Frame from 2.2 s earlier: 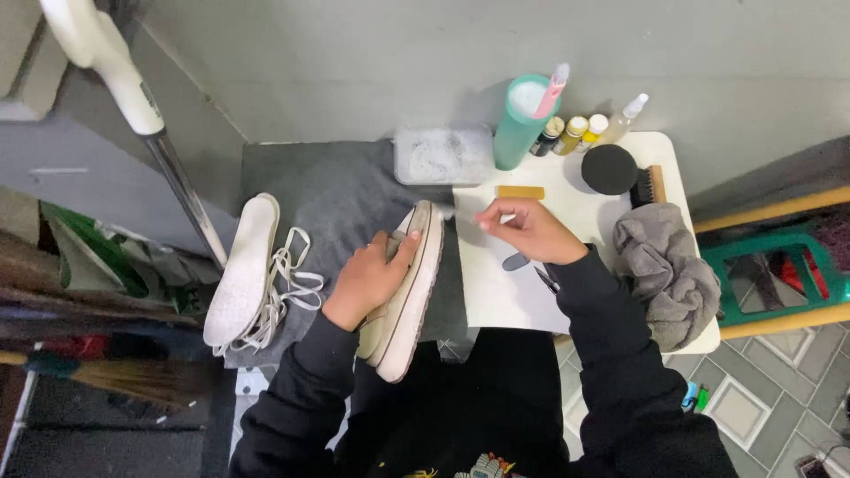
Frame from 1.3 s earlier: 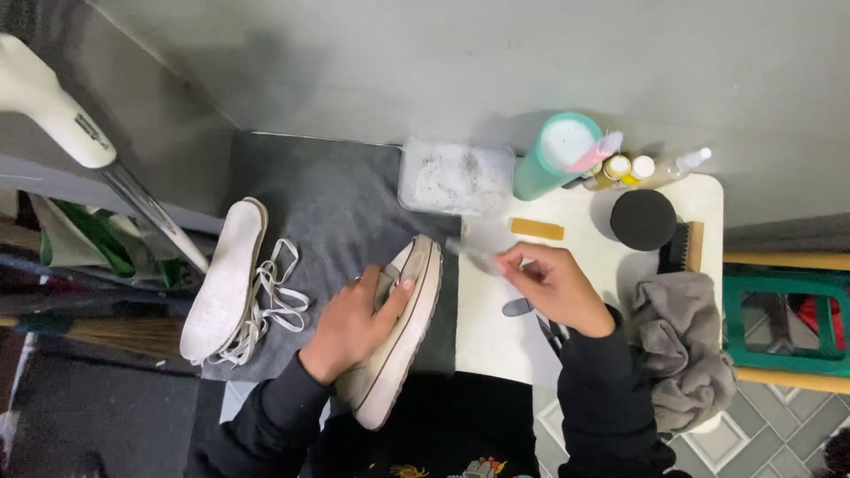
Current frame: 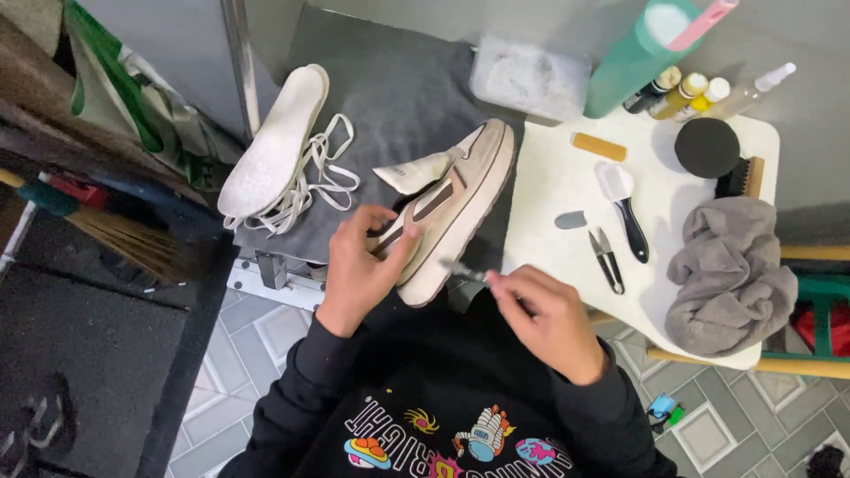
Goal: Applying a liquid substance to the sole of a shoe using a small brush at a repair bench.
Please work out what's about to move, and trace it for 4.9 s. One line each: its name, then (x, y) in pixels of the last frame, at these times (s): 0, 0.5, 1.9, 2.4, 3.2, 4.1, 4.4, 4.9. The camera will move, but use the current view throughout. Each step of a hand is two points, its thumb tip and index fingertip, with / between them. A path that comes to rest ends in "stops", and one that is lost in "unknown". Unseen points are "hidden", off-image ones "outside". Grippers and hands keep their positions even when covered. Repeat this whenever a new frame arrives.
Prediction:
beige sneaker: (446, 212) (456, 217) stops
small gray toothbrush: (478, 276) (490, 268) (458, 321) (453, 324) (464, 309) (487, 295) (464, 317) (467, 310)
left hand: (417, 231)/(392, 219) (431, 237)/(405, 224) (439, 235)/(405, 236) stops
right hand: (492, 284)/(488, 293) (509, 279)/(502, 287) (471, 336)/(473, 330) (471, 339)/(468, 328) (476, 326)/(475, 318) (494, 306)/(492, 318) (478, 322)/(475, 332) (483, 322)/(480, 319)

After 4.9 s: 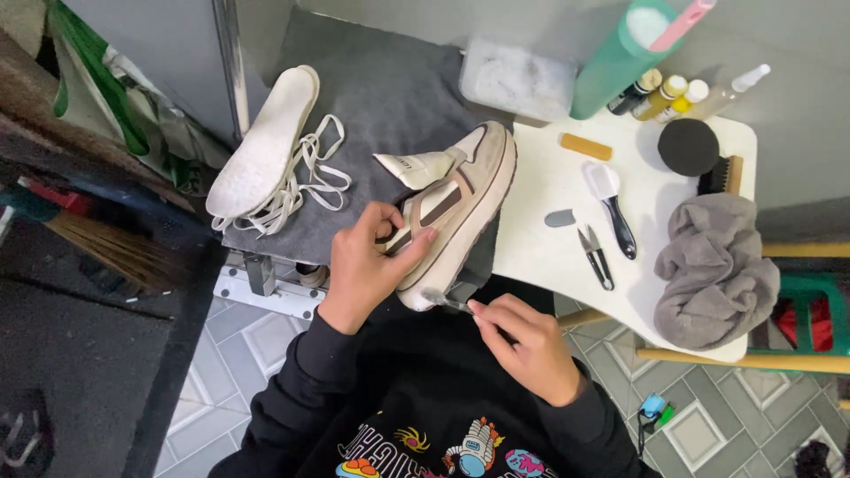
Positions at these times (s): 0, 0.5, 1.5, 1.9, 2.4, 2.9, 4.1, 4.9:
small gray toothbrush: (461, 307) (469, 296) (497, 255) (478, 279) (496, 255) (530, 206) (502, 243) (499, 252)
left hand: (429, 233)/(395, 234) (428, 232)/(396, 228) (425, 233)/(393, 231) (425, 231)/(392, 229) (425, 231)/(392, 229) (424, 232)/(391, 230) (425, 230)/(396, 213) (421, 231)/(392, 246)
right hand: (477, 319)/(474, 316) (482, 303)/(480, 312) (507, 271)/(506, 279) (493, 288)/(494, 298) (512, 263)/(502, 265) (543, 222)/(534, 219) (516, 259)/(508, 261) (511, 267)/(506, 271)

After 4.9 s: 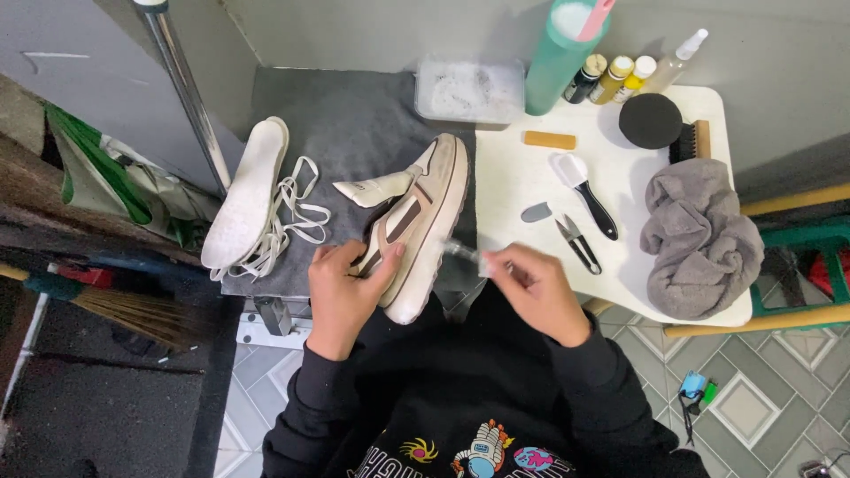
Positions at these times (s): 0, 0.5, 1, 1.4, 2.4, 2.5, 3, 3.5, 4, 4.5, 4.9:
small gray toothbrush: (474, 255) (465, 280) (463, 278) (459, 294) (436, 325) (444, 314) (456, 308) (462, 307) (446, 331) (465, 288) (469, 280)
left hand: (396, 247)/(372, 266) (399, 247)/(372, 270) (397, 250)/(372, 275) (400, 251)/(374, 278) (406, 248)/(355, 282) (406, 248)/(355, 283) (407, 250)/(355, 282) (403, 249)/(371, 283) stops
right hand: (489, 268)/(484, 272) (477, 284)/(477, 296) (475, 286)/(476, 300) (472, 294)/(470, 307) (447, 339)/(450, 334) (453, 325)/(459, 330) (464, 323)/(469, 324) (479, 320)/(477, 325) (468, 337)/(467, 347) (475, 300)/(477, 311) (478, 287)/(484, 298)

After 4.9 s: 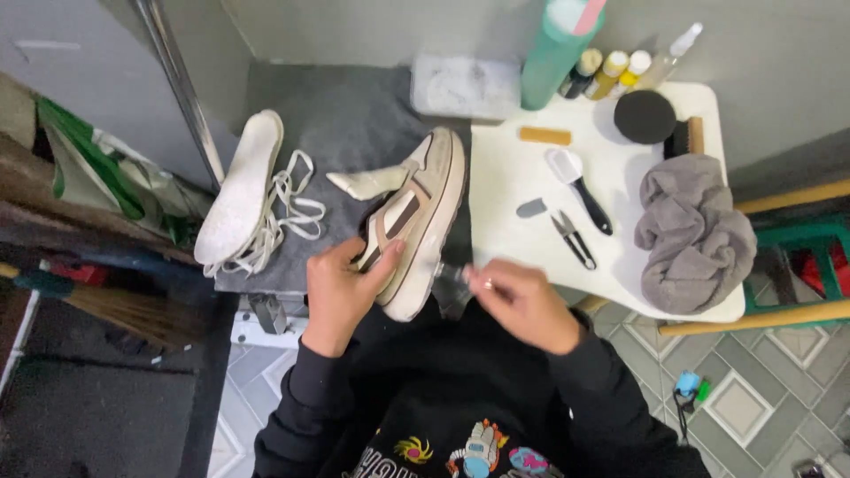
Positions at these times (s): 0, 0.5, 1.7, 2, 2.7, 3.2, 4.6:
small gray toothbrush: (462, 275) (467, 259) (488, 202) (487, 204) (491, 168) (490, 176) (487, 148)
right hand: (471, 282)/(477, 293) (480, 268)/(483, 276) (508, 212)/(496, 206) (505, 217)/(495, 213) (508, 179)/(497, 177) (505, 183)/(494, 184) (497, 159)/(490, 150)

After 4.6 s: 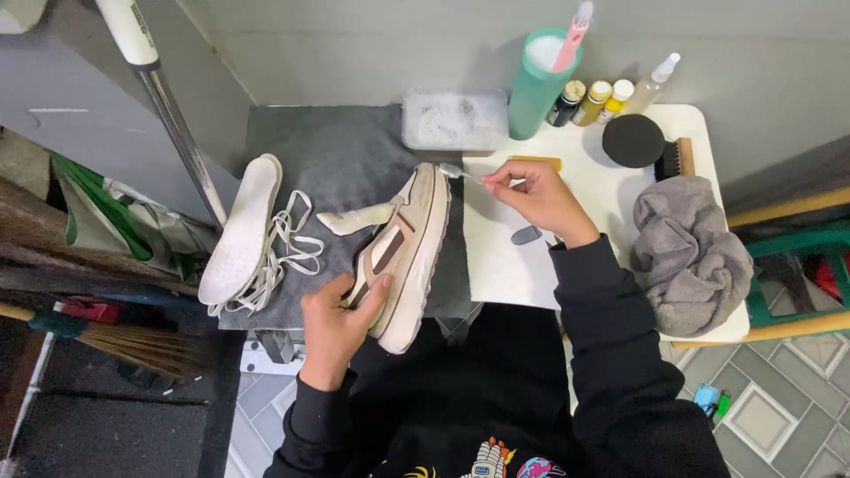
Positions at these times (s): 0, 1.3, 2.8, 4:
small gray toothbrush: (475, 178) (473, 179) (464, 243) (455, 306)
left hand: (383, 277)/(356, 314) (383, 280)/(358, 312) (373, 263)/(352, 310) (397, 270)/(378, 301)
right hand: (486, 188)/(478, 180) (484, 187)/(478, 184) (479, 255)/(478, 263) (467, 316)/(467, 324)

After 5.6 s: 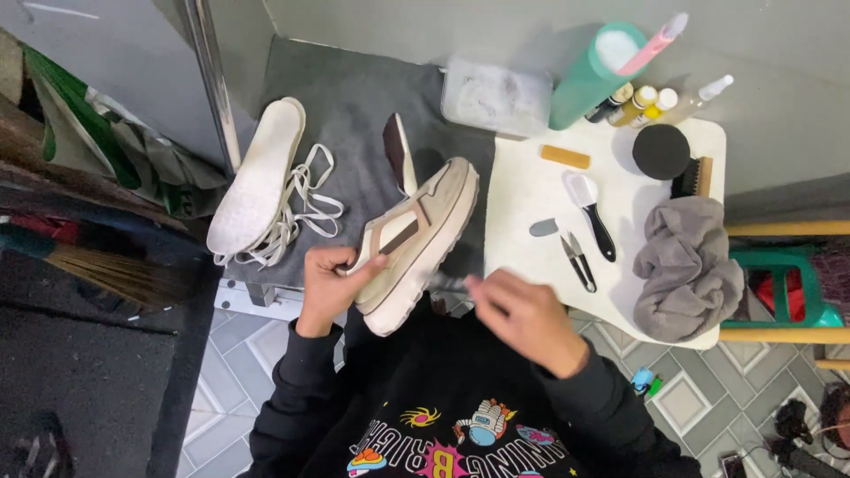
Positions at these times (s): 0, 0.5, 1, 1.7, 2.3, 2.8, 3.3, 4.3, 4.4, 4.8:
beige sneaker: (414, 246) (405, 243) (402, 243) (400, 243) (398, 245) (390, 231) (388, 228) (396, 226) stops
small gray toothbrush: (460, 283) (505, 202) (495, 179) (486, 192) (488, 191) (486, 181) (475, 186) (471, 224) (466, 224) (471, 217)
left hand: (383, 255)/(349, 284) (374, 263)/(346, 290) (374, 262)/(347, 289) (372, 259)/(348, 286) (369, 258)/(349, 285) (353, 233)/(343, 261) (349, 223)/(341, 252) (359, 219)/(347, 248) stops
right hand: (472, 291)/(477, 302) (518, 213)/(514, 219) (511, 194)/(503, 191) (504, 197)/(494, 198) (502, 206)/(492, 210) (501, 198)/(493, 190) (485, 199)/(477, 194) (487, 237)/(483, 242) (483, 238)/(477, 242) (489, 234)/(482, 237)

